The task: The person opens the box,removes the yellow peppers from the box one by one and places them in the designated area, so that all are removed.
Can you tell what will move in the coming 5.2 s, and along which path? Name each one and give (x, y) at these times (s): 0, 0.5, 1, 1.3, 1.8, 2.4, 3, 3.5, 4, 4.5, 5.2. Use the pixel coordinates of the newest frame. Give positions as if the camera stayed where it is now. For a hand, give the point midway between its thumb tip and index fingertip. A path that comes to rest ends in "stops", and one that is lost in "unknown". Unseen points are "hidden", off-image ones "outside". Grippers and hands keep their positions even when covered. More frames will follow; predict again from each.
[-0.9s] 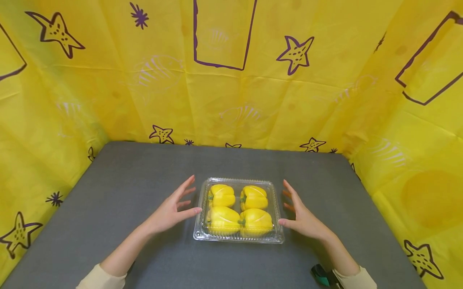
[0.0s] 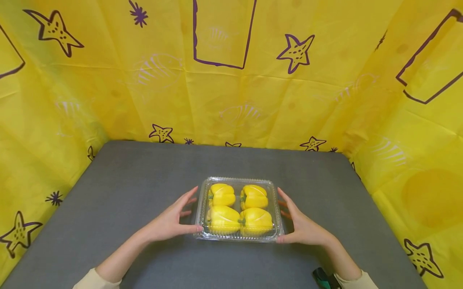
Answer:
left hand: (196, 208) (198, 213) (199, 216) (200, 217) (201, 217) (203, 217) stops

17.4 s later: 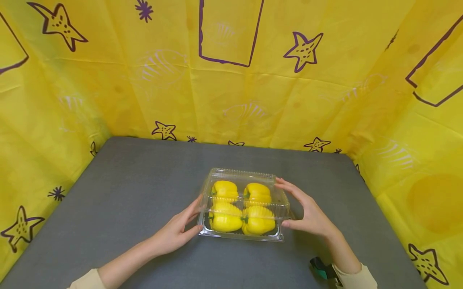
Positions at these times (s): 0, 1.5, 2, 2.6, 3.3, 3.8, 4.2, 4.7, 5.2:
clear plastic clamshell box: (242, 204) (243, 203) (243, 201) (243, 197) (243, 193) (242, 190) (242, 190) stops
right hand: (277, 206) (283, 180) (287, 171) (282, 161) (279, 153) (276, 153) (275, 156) (272, 160) (271, 162)

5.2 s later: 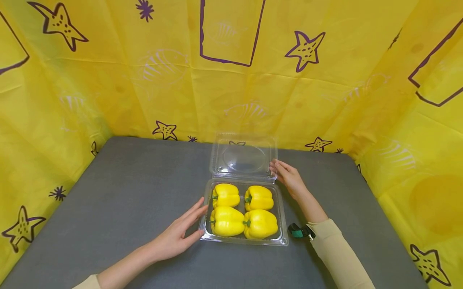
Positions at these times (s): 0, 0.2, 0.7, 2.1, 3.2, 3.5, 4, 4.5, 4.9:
right hand: (272, 162) (272, 164) (271, 168) (277, 170) (274, 190) (270, 204) (264, 223) (263, 225) (262, 226)

